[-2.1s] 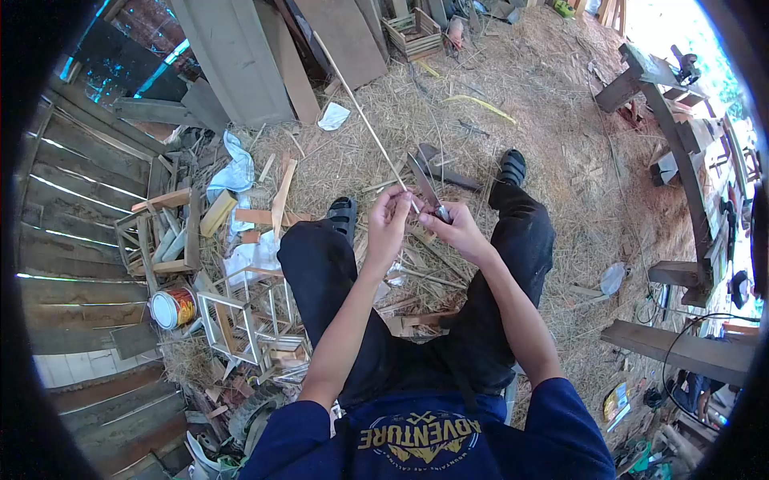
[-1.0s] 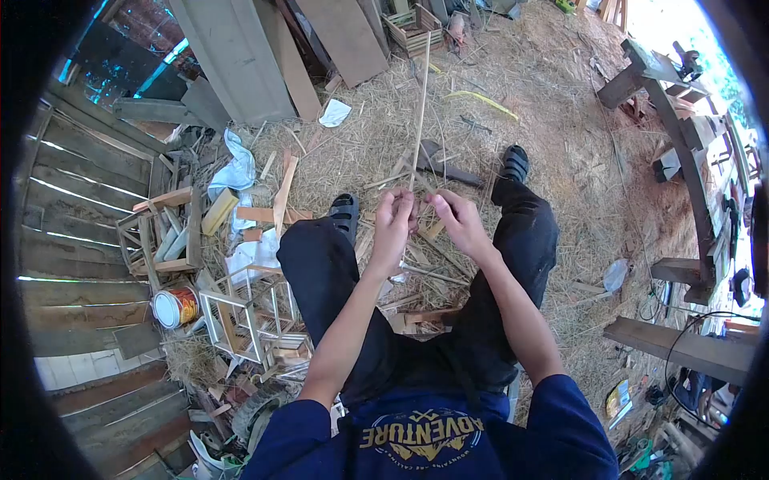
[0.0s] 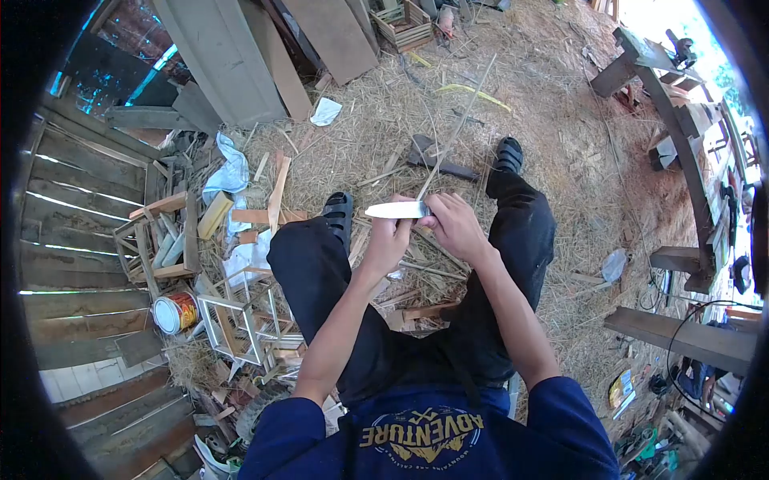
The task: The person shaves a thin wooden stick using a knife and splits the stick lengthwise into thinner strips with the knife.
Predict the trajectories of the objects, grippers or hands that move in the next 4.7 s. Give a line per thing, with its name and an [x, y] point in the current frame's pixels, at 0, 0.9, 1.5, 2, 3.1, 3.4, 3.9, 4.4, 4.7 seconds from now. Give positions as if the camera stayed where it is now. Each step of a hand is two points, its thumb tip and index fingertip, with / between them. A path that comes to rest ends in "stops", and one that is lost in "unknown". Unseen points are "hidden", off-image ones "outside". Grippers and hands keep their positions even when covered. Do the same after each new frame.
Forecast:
thin wooden stick: [447, 149] [422, 205] [417, 170] [436, 202] [428, 214] [418, 203] [409, 176] [415, 173] [429, 176]
knife with dark handle: [417, 210] [476, 174] [434, 185] [446, 192] [494, 150] [471, 176] [428, 192] [405, 210] [412, 216]
left hand: [414, 210]/[415, 209] [404, 235]/[409, 237] [404, 200]/[416, 198] [418, 224]/[429, 215] [414, 232]/[422, 221] [407, 222]/[416, 212] [398, 208]/[402, 197] [400, 208]/[404, 193] [407, 213]/[413, 197]
right hand: [420, 220]/[433, 212] [481, 185]/[489, 185] [437, 196]/[449, 193] [452, 201]/[463, 195] [497, 164]/[496, 169] [475, 189]/[480, 192] [437, 199]/[440, 194] [411, 218]/[416, 209] [421, 225]/[424, 210]

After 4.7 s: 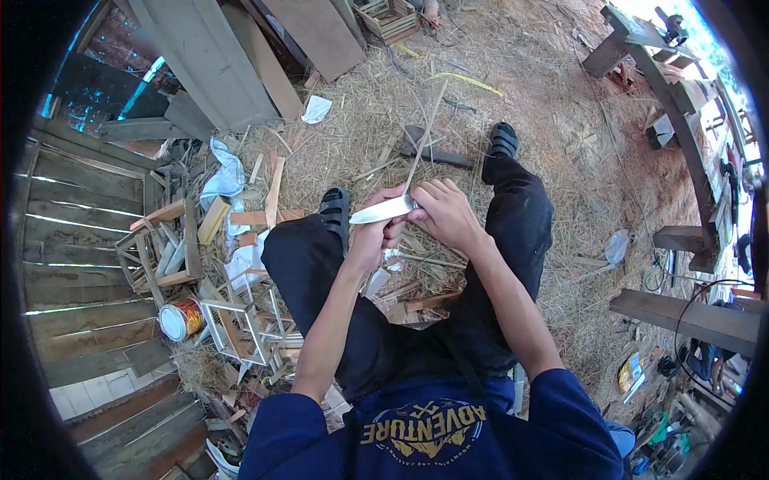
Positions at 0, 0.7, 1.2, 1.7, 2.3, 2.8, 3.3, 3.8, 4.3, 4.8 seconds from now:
thin wooden stick: [416, 164] [402, 192] [406, 170] [407, 170] [403, 170] [401, 184] [404, 177] [402, 194] [404, 192] [408, 201]
knife with dark handle: [401, 206] [451, 154] [395, 207] [395, 207] [399, 200] [439, 172] [397, 198] [407, 188] [411, 184] [422, 190]
left hand: [396, 204]/[401, 187] [385, 217]/[396, 206] [390, 207]/[396, 191] [392, 210]/[397, 191] [390, 207]/[395, 187] [385, 213]/[393, 204] [393, 203]/[400, 199] [398, 201]/[408, 200] [400, 201]/[407, 197] [404, 209]/[412, 204]
right hand: [411, 214]/[414, 199] [458, 163]/[466, 166] [404, 215]/[412, 209] [403, 217]/[412, 204] [402, 213]/[415, 198] [441, 182]/[452, 178] [405, 207]/[414, 197] [415, 201]/[426, 190] [417, 197]/[430, 186] [427, 201]/[443, 190]

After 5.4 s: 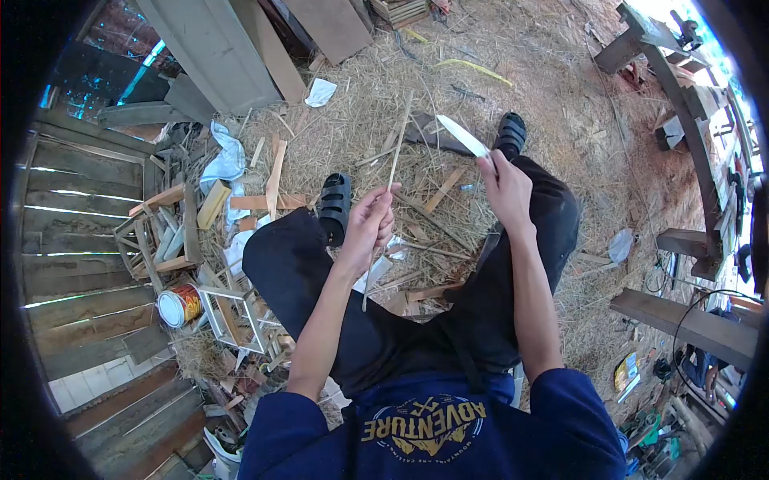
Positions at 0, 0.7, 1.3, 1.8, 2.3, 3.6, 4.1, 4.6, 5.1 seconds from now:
thin wooden stick: [388, 192] [393, 175] [388, 181] [393, 182] [397, 186] [405, 243] [403, 241] [386, 255] [369, 241]
knife with dark handle: [476, 146] [443, 167] [443, 178] [436, 163] [405, 179] [463, 172] [418, 175] [469, 147] [439, 152]
left hand: [388, 197]/[400, 189] [394, 175]/[401, 165] [389, 180]/[397, 172] [397, 182]/[405, 175] [401, 187]/[404, 187] [412, 213]/[430, 214] [411, 192]/[419, 180] [407, 215]/[416, 197] [372, 200]/[375, 181]
right hand: [480, 159]/[494, 170] [427, 183]/[449, 155] [442, 189]/[448, 189] [436, 173]/[450, 182] [415, 191]/[423, 181] [471, 184]/[480, 181] [428, 187]/[439, 183] [474, 162]/[485, 161] [446, 165]/[455, 161]

